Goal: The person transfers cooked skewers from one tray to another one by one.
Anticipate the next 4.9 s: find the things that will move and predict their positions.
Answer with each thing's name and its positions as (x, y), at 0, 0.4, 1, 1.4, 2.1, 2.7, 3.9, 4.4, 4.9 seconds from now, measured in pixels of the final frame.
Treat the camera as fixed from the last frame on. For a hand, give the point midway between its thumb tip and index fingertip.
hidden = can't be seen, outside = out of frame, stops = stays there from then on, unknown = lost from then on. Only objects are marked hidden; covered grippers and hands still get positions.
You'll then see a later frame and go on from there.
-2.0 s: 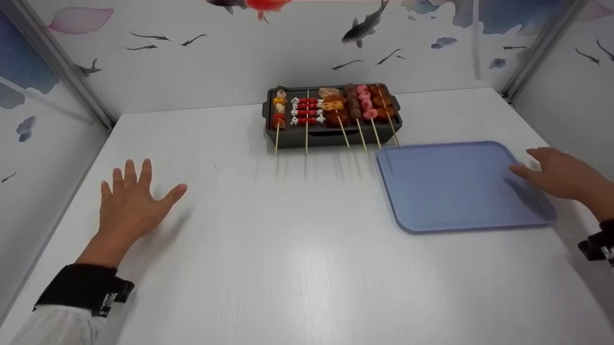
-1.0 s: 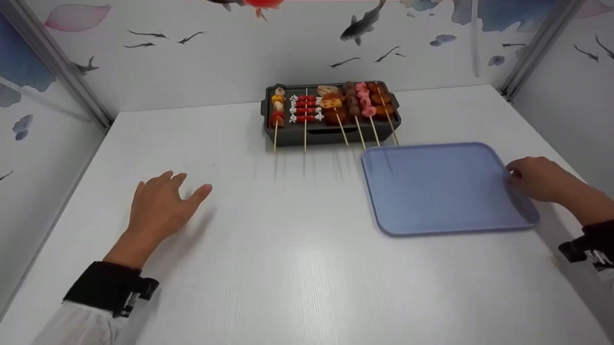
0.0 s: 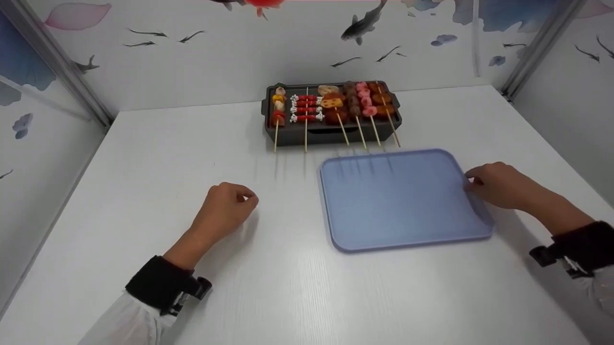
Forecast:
blue plastic tray: (404, 199) (387, 202) (362, 206) (347, 208) stops
skewer of three brown discs: (384, 100) (384, 100) (384, 100) (384, 100) (384, 100) (384, 100) (402, 119) (406, 171) (400, 189)
left hand: (261, 201) (274, 206) (288, 216) (274, 218) stops
right hand: (467, 188) (455, 192) (432, 199) (420, 201) (410, 157) (393, 132) (420, 167) (427, 226) (418, 241)

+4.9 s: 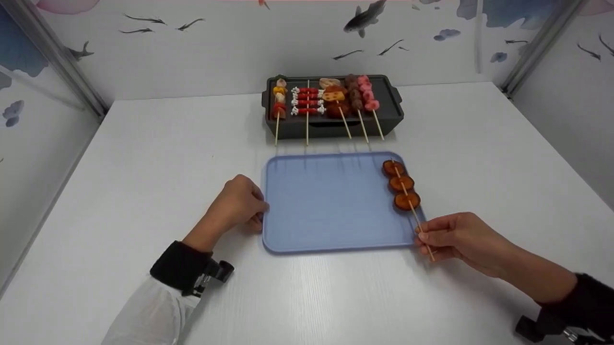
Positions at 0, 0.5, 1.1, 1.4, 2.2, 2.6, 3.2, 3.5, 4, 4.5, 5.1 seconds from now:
pink ball skewer: (367, 94) (367, 94) (367, 94) (367, 94) (367, 94) (368, 94) (373, 92) (382, 86) (389, 96) (395, 136) (382, 173)
right hand: (419, 236) (423, 244) (421, 196) (404, 147) (384, 118) (375, 121) (382, 122) (390, 120) (399, 143) (405, 190) (397, 220)

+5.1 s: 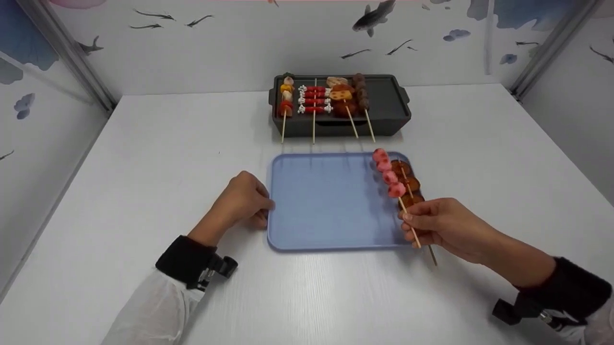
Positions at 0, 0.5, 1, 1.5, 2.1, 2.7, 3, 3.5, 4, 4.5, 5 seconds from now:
pink ball skewer: (389, 173) (388, 183) stops
brown meatball skewer: (361, 92) (361, 92) (361, 92) (361, 92) (361, 92) (361, 92) (361, 92) (364, 92) (377, 83) (384, 95) (386, 135)
right hand: (403, 221) (402, 234) (407, 247) (409, 230) (414, 137) (382, 117) (373, 119) (373, 122) (386, 122) (396, 146) (397, 194)

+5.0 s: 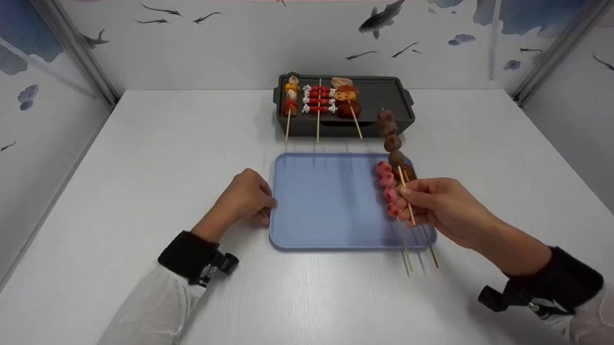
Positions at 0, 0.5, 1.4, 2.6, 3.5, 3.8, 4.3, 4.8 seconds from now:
brown meatball skewer: (390, 137) (376, 169) (374, 185) stops
left hand: (280, 205) (279, 206) (279, 205) (279, 205) (278, 207) (279, 207) (285, 177) (327, 115)
right hand: (400, 196) (390, 222) (394, 246) (419, 210) (433, 221) stops

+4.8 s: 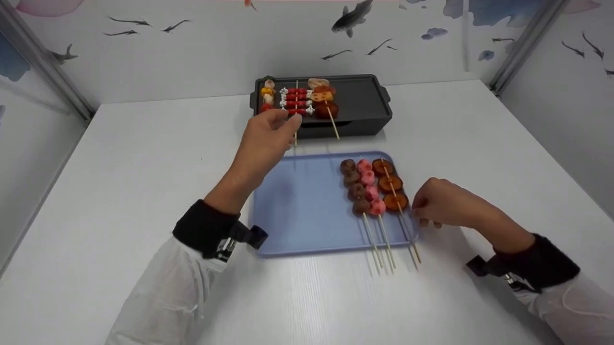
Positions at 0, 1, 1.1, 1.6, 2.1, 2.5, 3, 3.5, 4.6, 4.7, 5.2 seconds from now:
lotus root and mixed slice skewer: (322, 96) (322, 96) (322, 96) (323, 96) (332, 89) (334, 92) (331, 136) (324, 173) (330, 186) stops
left hand: (300, 118) (338, 121) (339, 120) (346, 120) (349, 121) (353, 132) (353, 182) (351, 216) (350, 242) (349, 242) (346, 238)

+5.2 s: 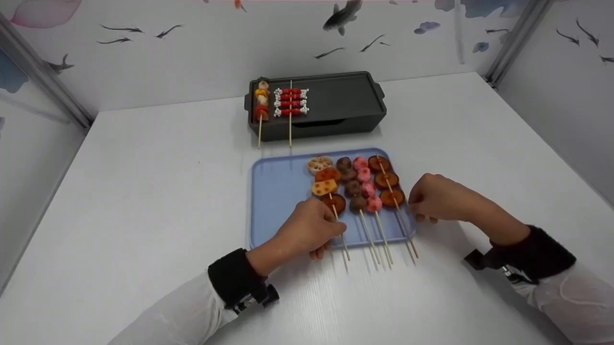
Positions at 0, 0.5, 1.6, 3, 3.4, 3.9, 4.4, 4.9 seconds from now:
red and white roll skewer: (291, 102) (291, 102) (291, 102) (302, 98) (309, 112) (305, 139) (297, 165) (293, 184)
left hand: (343, 236) (318, 183) (293, 123) (320, 138) (325, 159) (321, 187) (316, 211) (310, 226)

